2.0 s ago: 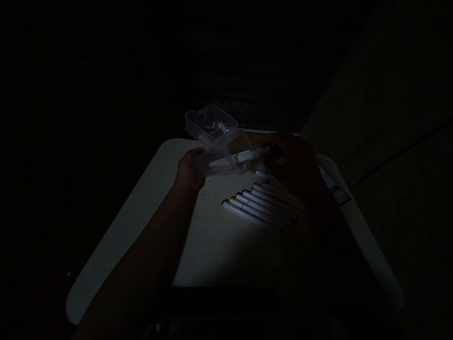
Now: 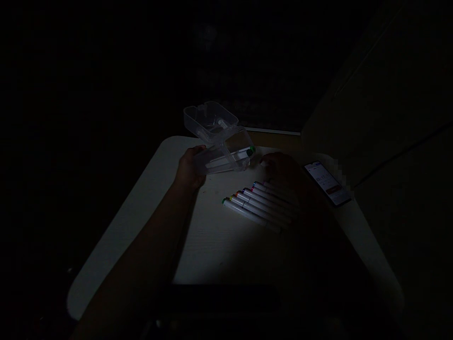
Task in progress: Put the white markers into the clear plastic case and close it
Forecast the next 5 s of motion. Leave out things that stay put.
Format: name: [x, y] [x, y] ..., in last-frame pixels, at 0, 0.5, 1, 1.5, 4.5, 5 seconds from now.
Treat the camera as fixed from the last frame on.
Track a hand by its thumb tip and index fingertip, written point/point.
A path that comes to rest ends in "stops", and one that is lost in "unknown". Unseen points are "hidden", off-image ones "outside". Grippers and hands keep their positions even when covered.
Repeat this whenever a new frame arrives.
white marker with red cap: [277, 179] [292, 145] [288, 138] [244, 160] [227, 164] [226, 163]
white marker with purple cap: hidden [288, 197] [288, 197] hidden [286, 152] [287, 137]
right hand: [267, 169]/[260, 161] [302, 131]/[302, 109] [307, 132]/[314, 110] [267, 156]/[258, 152] [305, 132]/[300, 123] [334, 125]/[319, 114]

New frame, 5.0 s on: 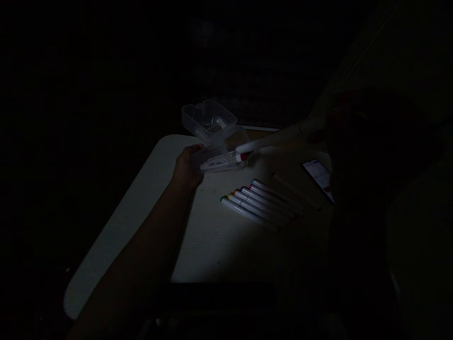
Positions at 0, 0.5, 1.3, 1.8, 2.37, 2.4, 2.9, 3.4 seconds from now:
white marker with purple cap: [285, 135] [232, 162] [221, 166] stops
white marker with light blue cap: [276, 196] [276, 196] [276, 196] [277, 191] [280, 181] [282, 177] [267, 169] [242, 154]
right hand: [332, 122]/[317, 112] [258, 155]/[251, 149] [260, 157]/[254, 153] [260, 180]/[257, 176] [268, 167]/[263, 158] [270, 165]/[265, 156] unknown

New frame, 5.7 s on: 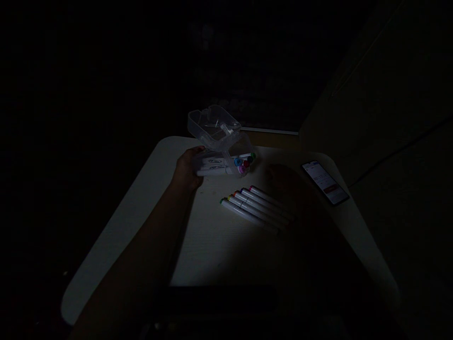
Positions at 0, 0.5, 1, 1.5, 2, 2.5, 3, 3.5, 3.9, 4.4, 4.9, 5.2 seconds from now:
white marker with dark cap: hidden hidden [298, 142] [276, 142] [237, 155] [227, 161] hidden hidden hidden hidden hidden hidden
white marker with pink cap: [274, 204] [274, 204] [274, 204] [274, 204] [274, 204] [274, 204] [274, 204] [274, 202] [275, 200] [297, 156] [271, 152] [254, 149]

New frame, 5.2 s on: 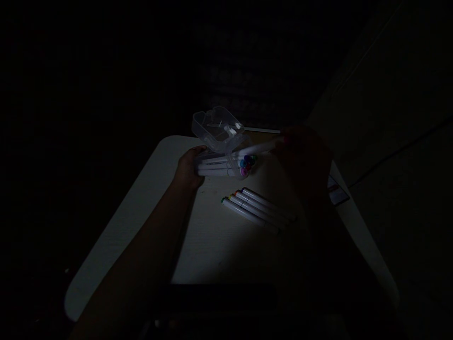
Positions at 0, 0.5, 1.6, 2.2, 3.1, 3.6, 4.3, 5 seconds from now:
clear plastic case with hinged lid: [224, 150] [224, 151] [225, 151] [224, 151] [224, 153] [223, 153] [224, 153] [228, 159]
white marker with pink cap: [255, 149] [236, 156] [230, 157] [229, 158] hidden hidden hidden hidden
white marker with dark blue cap: [269, 204] [269, 204] [266, 203] [265, 203] [309, 134] [305, 136] [271, 146] [232, 169]
right hand: [276, 145]/[277, 133] [260, 154]/[256, 149] [259, 210]/[254, 200] [256, 206]/[251, 199] [307, 139]/[339, 99] [304, 140]/[346, 104] [280, 151]/[283, 126] [258, 165]/[250, 165]

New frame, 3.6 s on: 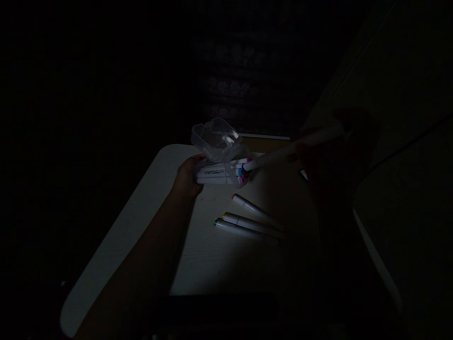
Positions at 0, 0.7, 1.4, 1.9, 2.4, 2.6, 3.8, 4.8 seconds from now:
white marker with dark blue cap: [295, 146] [264, 157] [230, 177] hidden hidden hidden hidden hidden
white marker with orange cap: [258, 212] [258, 212] [258, 212] [258, 212] [258, 210] [258, 209] hidden [242, 162]
right hand: [297, 148]/[334, 115] [275, 159]/[277, 135] [255, 172]/[248, 171] [264, 165]/[255, 157] [254, 213]/[249, 198] [255, 209]/[249, 204] unknown

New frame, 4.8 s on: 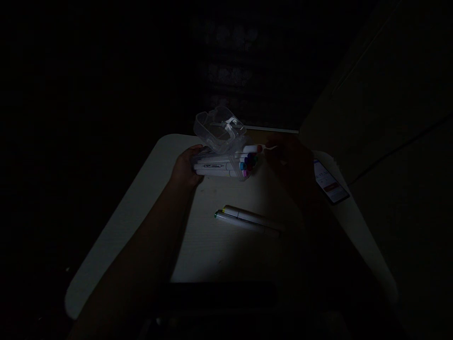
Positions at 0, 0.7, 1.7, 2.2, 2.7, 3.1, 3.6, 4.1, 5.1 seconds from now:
clear plastic case with hinged lid: [224, 151] [223, 150] [223, 151] [223, 150] [223, 150] [222, 152] [222, 154] [222, 159] [221, 160]
white marker with orange cap: [244, 152] [230, 153] [230, 153] [230, 153] hidden hidden hidden hidden hidden
white marker with yellow cap: [253, 217] [253, 217] [272, 192] [288, 159] [295, 146] [304, 130] [297, 135] [245, 152] [224, 151]
white marker with green cap: [247, 223] [247, 223] [267, 194] [269, 194] [269, 194] [269, 194] [269, 194] [269, 194] [274, 184]
right hand: [268, 151]/[264, 140] [242, 218]/[240, 203] [258, 189]/[254, 180] [284, 152]/[285, 134] unknown

